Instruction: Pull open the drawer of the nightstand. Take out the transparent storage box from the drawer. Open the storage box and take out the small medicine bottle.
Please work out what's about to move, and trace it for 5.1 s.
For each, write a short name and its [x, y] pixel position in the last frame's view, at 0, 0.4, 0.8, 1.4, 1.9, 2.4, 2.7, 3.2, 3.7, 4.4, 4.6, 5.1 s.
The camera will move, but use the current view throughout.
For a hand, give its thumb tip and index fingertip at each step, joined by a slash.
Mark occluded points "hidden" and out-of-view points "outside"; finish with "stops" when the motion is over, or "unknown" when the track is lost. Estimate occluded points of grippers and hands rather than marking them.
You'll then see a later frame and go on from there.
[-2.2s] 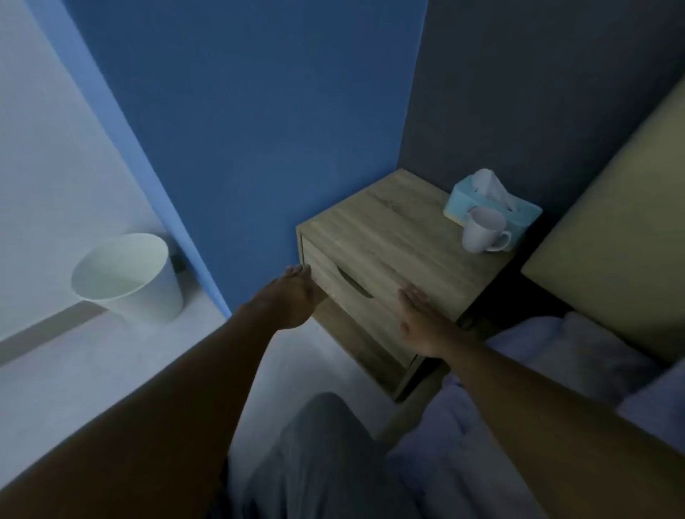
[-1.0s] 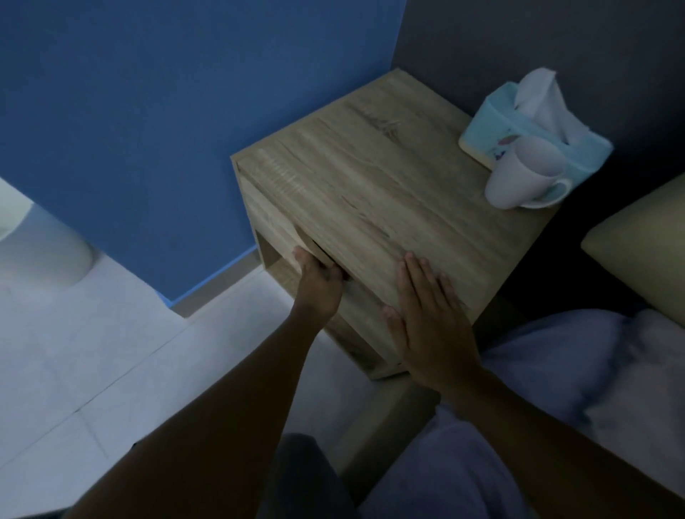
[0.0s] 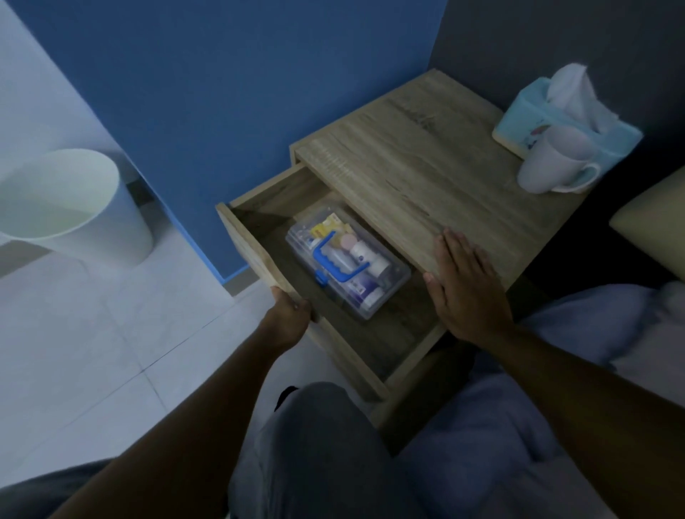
wooden nightstand drawer: [319, 294] [314, 299] [333, 288] stops
transparent storage box with blue handle: [347, 262] [347, 262] [347, 262] [347, 262] [325, 255] [341, 125] [358, 115] [357, 114] [356, 111] [361, 116] [362, 126] [360, 125]
round pink bottle cap: [348, 242] [348, 242] [348, 242] [348, 242] [328, 239] [340, 113] [362, 99] stops
left hand: [308, 296]/[282, 282] [301, 305]/[269, 291] [304, 294]/[244, 247] [302, 242]/[293, 226] [291, 224]/[280, 224] [285, 85]/[271, 96] [313, 78]/[298, 81] [317, 109]/[304, 111] [328, 139]/[327, 142] [325, 159]/[320, 103] stops
right hand: [431, 273]/[443, 239] [431, 272]/[443, 239] [431, 272]/[443, 238] [367, 280]/[388, 275] [365, 275]/[388, 264] [398, 143]/[416, 136] [415, 125]/[423, 124] [398, 120]/[435, 99] [367, 176]/[420, 104] [467, 46]/[473, 28] [464, 82]/[494, 44] [451, 99]/[482, 50]

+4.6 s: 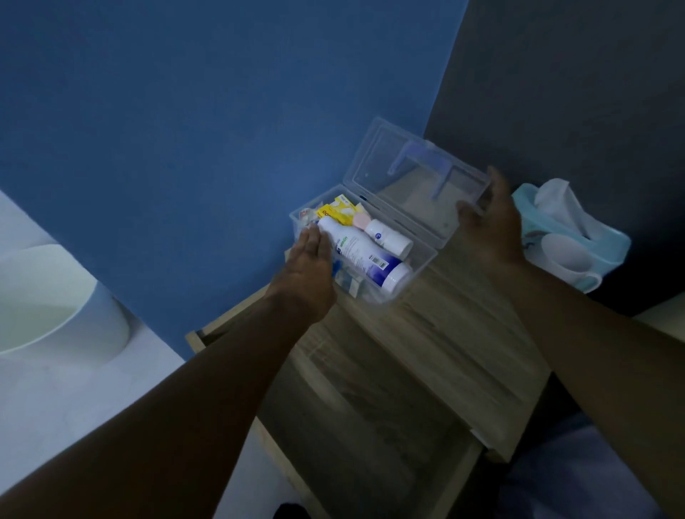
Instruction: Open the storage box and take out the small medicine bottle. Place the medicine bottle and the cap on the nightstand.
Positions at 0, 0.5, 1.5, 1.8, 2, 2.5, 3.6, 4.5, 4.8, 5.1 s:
small clear medicine bottle: hidden hidden hidden [416, 227] [476, 237] [587, 284] [490, 308] [464, 323] [466, 329] [466, 328]
round pink bottle cap: [362, 220] [362, 220] [368, 207] [413, 223] [468, 233] [606, 275] [583, 275] [504, 357] stops
left hand: [322, 278]/[320, 224] [325, 279]/[321, 224] [335, 271]/[319, 224] [377, 235]/[384, 221] [455, 237]/[491, 246] [563, 262]/[607, 276] [474, 304]/[496, 296] [471, 324]/[465, 306] [472, 335]/[462, 311] [470, 334]/[452, 304]
right hand: [460, 203]/[486, 169] [449, 217]/[475, 175] [367, 205]/[365, 199] [409, 235]/[406, 206] [476, 237]/[465, 211] [622, 310]/[602, 205] [569, 295]/[571, 254] [490, 361]/[508, 343] [487, 359]/[503, 338] [486, 361]/[506, 337]

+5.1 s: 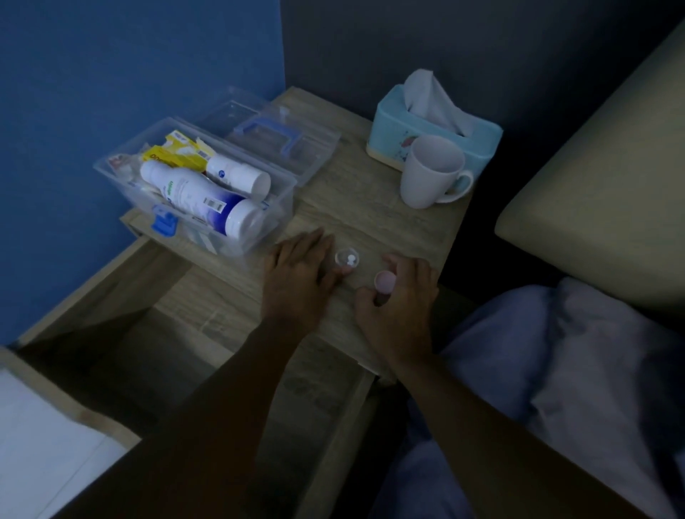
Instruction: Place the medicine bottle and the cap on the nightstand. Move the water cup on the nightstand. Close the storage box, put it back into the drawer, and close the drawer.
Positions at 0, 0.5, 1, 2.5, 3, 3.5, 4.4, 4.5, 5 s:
transparent storage box with blue handle: [198, 189] [198, 189] [198, 189] [198, 189] [198, 189] [212, 187] [196, 181] stops
white mug: [432, 172] [432, 172] [429, 170] [389, 212] [359, 213] stops
left hand: [345, 265]/[330, 236] [323, 286]/[303, 246] [323, 287]/[303, 248] [310, 308]/[299, 254] [157, 274]/[115, 209] [160, 239]/[123, 179] [171, 243]/[144, 206] [182, 238]/[155, 212] [158, 212]/[142, 205]
right hand: [367, 288]/[385, 258] [404, 248]/[411, 228] [408, 174]/[456, 150] [380, 208]/[421, 149] [292, 187]/[297, 168] [328, 97]/[314, 128] [223, 240]/[204, 197] stops

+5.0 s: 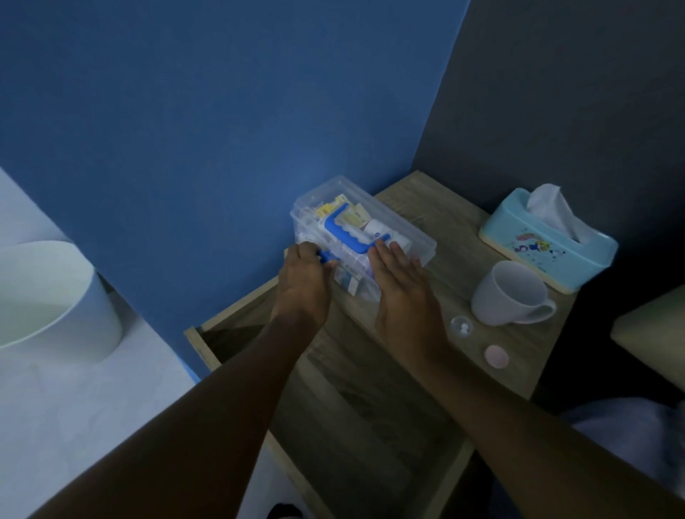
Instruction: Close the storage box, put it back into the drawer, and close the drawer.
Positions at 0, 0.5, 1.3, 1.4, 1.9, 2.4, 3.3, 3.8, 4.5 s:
wooden nightstand drawer: [334, 400] [334, 400] [334, 400] [334, 400] [334, 400] [334, 400] [334, 400] [334, 400] [318, 433]
transparent storage box with blue handle: [362, 237] [364, 235] [363, 238] [363, 238] [354, 273] [329, 372] [339, 389] [344, 402] [344, 402]
left hand: [334, 256]/[319, 247] [334, 274]/[326, 245] [318, 203]/[290, 191] [327, 200]/[306, 197] [311, 231]/[286, 220] [284, 317]/[247, 306] [313, 358]/[287, 334] [286, 404]/[256, 342] [289, 423]/[261, 387]
right hand: [379, 293]/[374, 252] [381, 290]/[375, 251] [411, 243]/[434, 229] [407, 241]/[424, 244] [406, 278]/[414, 279] [389, 391]/[412, 381] [382, 415]/[404, 391] [437, 418]/[431, 382] [455, 409]/[452, 368]

